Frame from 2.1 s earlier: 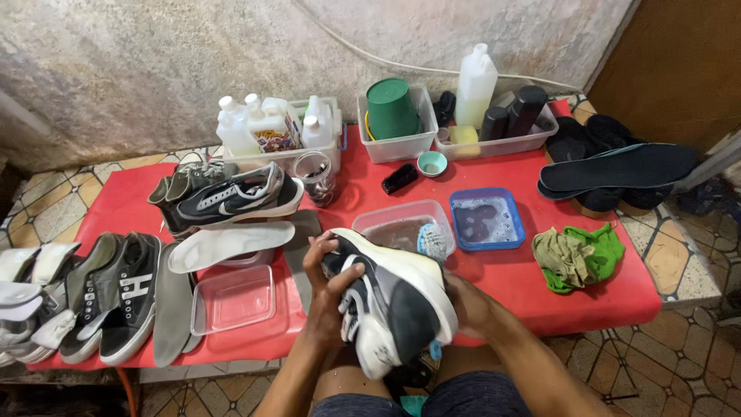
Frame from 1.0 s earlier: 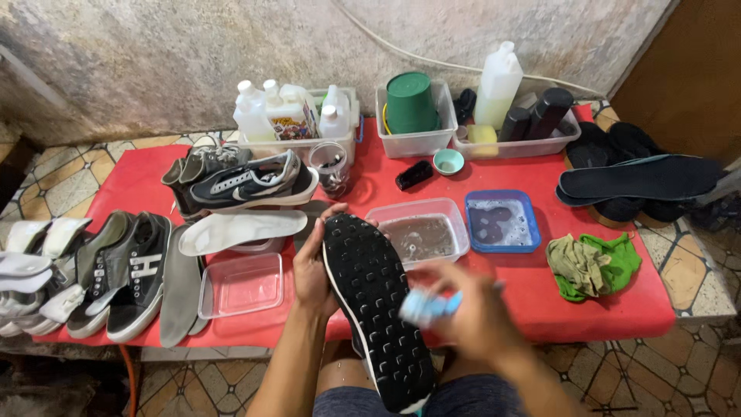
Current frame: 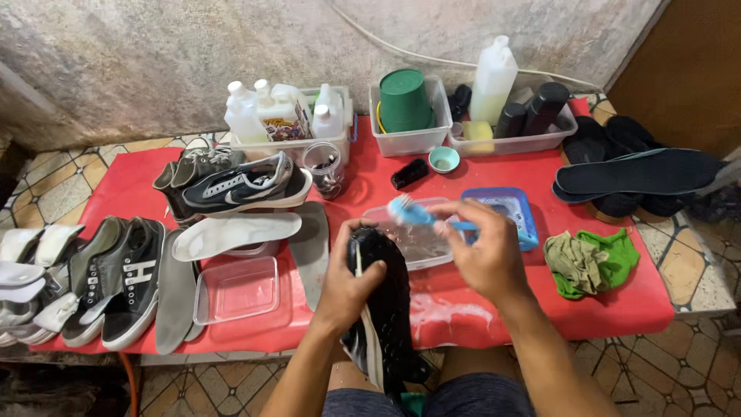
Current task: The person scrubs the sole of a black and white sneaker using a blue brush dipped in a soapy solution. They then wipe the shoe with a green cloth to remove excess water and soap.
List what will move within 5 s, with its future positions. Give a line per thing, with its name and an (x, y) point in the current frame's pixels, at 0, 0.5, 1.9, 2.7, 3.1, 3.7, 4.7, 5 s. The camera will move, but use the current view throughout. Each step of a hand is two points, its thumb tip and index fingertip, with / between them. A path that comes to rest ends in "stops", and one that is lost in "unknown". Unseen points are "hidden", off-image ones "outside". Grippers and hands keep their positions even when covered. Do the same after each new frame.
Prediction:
black and white sneaker with studded sole: (380, 307) (374, 306) (381, 320) (374, 321) (370, 320) (366, 324) (375, 313) (377, 314)
left hand: (382, 266)/(369, 224) (389, 279)/(383, 236) (331, 235)/(362, 232) (329, 232)/(363, 229) (314, 231)/(346, 224) (328, 229)/(351, 230) (318, 235)/(343, 225) (315, 236)/(341, 227)
right hand: (433, 227)/(426, 214) (428, 232)/(424, 223) (412, 237)/(410, 230) (427, 232)/(422, 223) (435, 230)/(430, 223) (424, 252)/(415, 251) (419, 232)/(411, 230) (427, 230)/(419, 226)

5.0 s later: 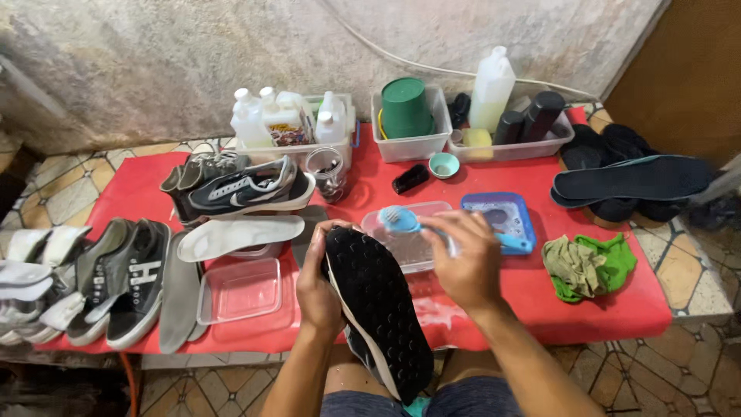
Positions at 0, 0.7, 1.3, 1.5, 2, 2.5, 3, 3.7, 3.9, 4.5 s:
black and white sneaker with studded sole: (377, 313) (367, 309) (363, 304) (367, 308) (374, 321) (365, 319) (363, 285) (354, 309) (354, 308) (368, 307)
blue scrub brush: (449, 231) (453, 242) (455, 250) (422, 287) (457, 249) (428, 282) (420, 330) (464, 234) (452, 227) (442, 255)
left hand: (318, 236)/(343, 227) (299, 229)/(327, 225) (291, 232)/(319, 220) (306, 225)/(334, 219) (312, 231)/(340, 228) (306, 228)/(334, 226) (291, 219)/(328, 218) (302, 251)/(345, 228) (303, 245)/(349, 229) (323, 251)/(355, 240)
right hand: (427, 230)/(419, 226) (423, 245)/(423, 236) (437, 254)/(427, 252) (397, 307)/(393, 310) (432, 253)/(428, 241) (412, 297)/(412, 296) (380, 359)/(387, 272) (436, 247)/(430, 235) (424, 235)/(425, 228) (413, 265)/(409, 258)

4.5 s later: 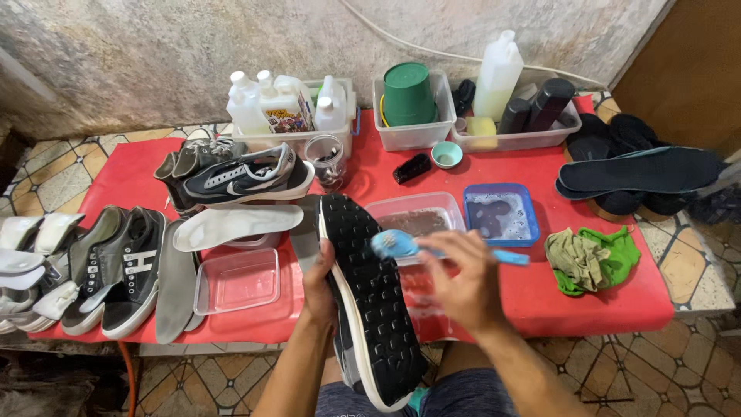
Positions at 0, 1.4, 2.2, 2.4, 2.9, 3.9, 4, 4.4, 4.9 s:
black and white sneaker with studded sole: (368, 301) (357, 306) (348, 294) (350, 300) (351, 301) (357, 291) (357, 302) (365, 315) (365, 321)
blue scrub brush: (447, 250) (460, 248) (452, 260) (431, 269) (467, 238) (429, 222) stops
bright green cloth: (615, 255) (615, 255) (615, 255) (615, 255) (615, 255) (609, 251) (605, 257) (637, 262) (517, 279)
left hand: (324, 243)/(356, 232) (317, 253)/(359, 239) (303, 270)/(322, 248) (316, 279)/(333, 258) (308, 279)/(339, 262) (306, 277)/(333, 244) (306, 284)/(312, 241) (312, 278)/(343, 258) (312, 288)/(354, 258)
right hand: (416, 260)/(412, 253) (433, 254)/(435, 255) (432, 266)/(429, 259) (408, 278)/(411, 271) (445, 241)/(440, 230) (618, 278)/(610, 247) (615, 297)/(620, 245) (665, 253)/(670, 248) (528, 265)/(534, 228)

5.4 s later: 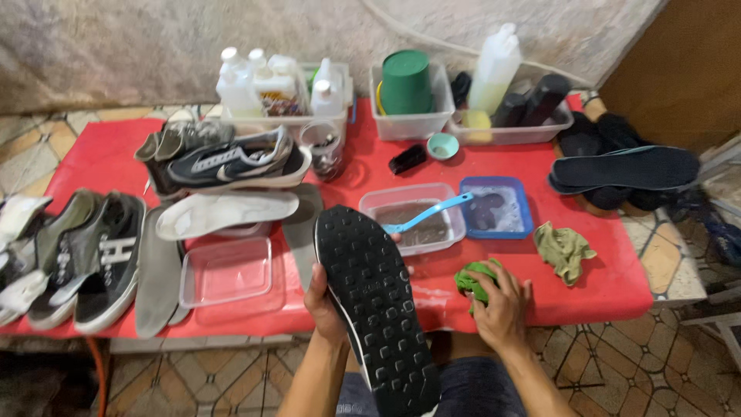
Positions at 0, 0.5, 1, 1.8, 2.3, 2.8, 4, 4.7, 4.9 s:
black and white sneaker with studded sole: (373, 310) (392, 318) (394, 324) (394, 324) (390, 321) (393, 307) (408, 307) (409, 316) (404, 314)
bright green cloth: (476, 281) (514, 311) (616, 330) (611, 310) (630, 320) (602, 342) (606, 380) stops
left hand: (317, 266)/(376, 232) (346, 270)/(394, 245) (345, 269)/(394, 252) (350, 268)/(389, 250) (346, 267)/(381, 250) (355, 271)/(387, 255) (365, 288)/(394, 269) (363, 282)/(398, 265) (356, 271)/(384, 250)
right hand: (470, 295)/(469, 271) (520, 281)/(513, 296) (656, 295)/(618, 322) (621, 297)/(619, 283) (604, 300)/(619, 275) (599, 328)/(584, 309) (634, 335)/(627, 367) stops

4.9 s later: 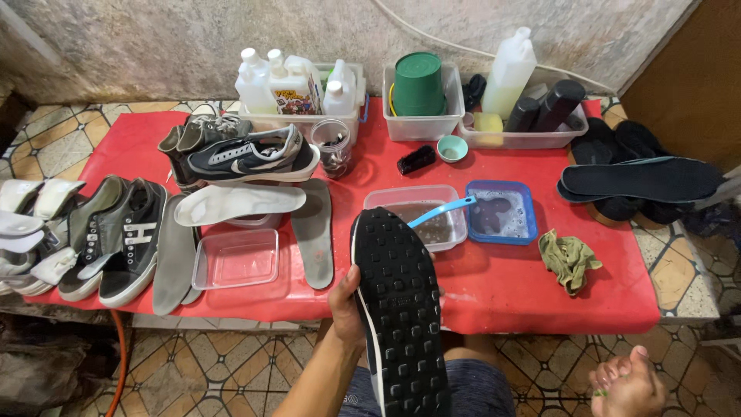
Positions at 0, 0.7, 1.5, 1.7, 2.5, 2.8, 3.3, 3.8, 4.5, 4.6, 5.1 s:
black and white sneaker with studded sole: (398, 310) (395, 293) (381, 302) (373, 292) (368, 293) (366, 304) (370, 304) (366, 308) (377, 316) (376, 312) (371, 305)
bright green cloth: (601, 393) (551, 309) (397, 283) (456, 309) (396, 322) (467, 312) (405, 292) (462, 259) (397, 294) (420, 279) (393, 317)
left hand: (355, 267)/(384, 247) (398, 299)/(409, 232) (340, 254)/(380, 227) (320, 242)/(363, 216) (312, 241)/(362, 218) (296, 235)/(354, 218) (317, 243)/(378, 222) (293, 236)/(354, 218) (316, 239)/(351, 227) (312, 235)/(369, 219) (324, 238)/(377, 226)
right hand: (640, 348)/(626, 376) (547, 302)/(542, 289) (410, 307)/(391, 279) (461, 288)/(468, 276) (439, 347)/(401, 327) (507, 297)/(498, 286) (385, 336)/(382, 300) (461, 286)/(441, 280) (411, 295)/(424, 299) (440, 284)/(435, 303) (418, 293)/(413, 269)

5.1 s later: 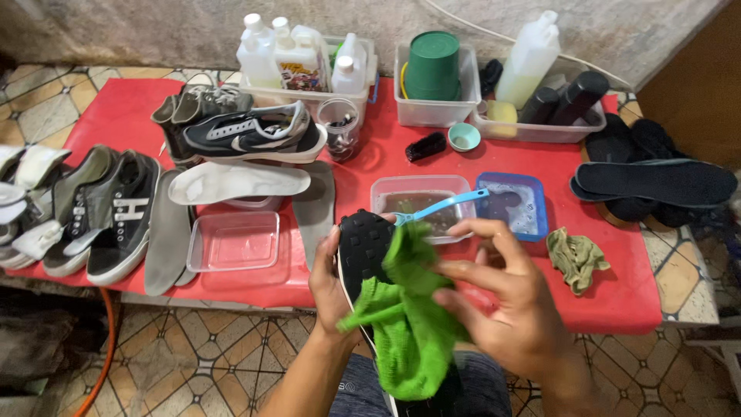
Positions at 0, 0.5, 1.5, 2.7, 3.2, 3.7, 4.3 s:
black and white sneaker with studded sole: (382, 303) (383, 304) (387, 316) (367, 291) (373, 316) (380, 335) (382, 349)
bright green cloth: (408, 319) (427, 337) (400, 283) (413, 359) (458, 282) (427, 311) (417, 321)
left hand: (334, 230)/(391, 220) (325, 232)/(380, 220) (330, 230)/(375, 216) (324, 253)/(365, 227) (339, 251)/(387, 242) (348, 264)/(400, 253) (361, 283)/(407, 281)
right hand: (435, 295)/(431, 269) (442, 333)/(447, 327) (443, 295)/(409, 272) (394, 395)/(411, 323) (454, 287)/(475, 258) (421, 307)/(454, 272) (423, 318)/(397, 305)

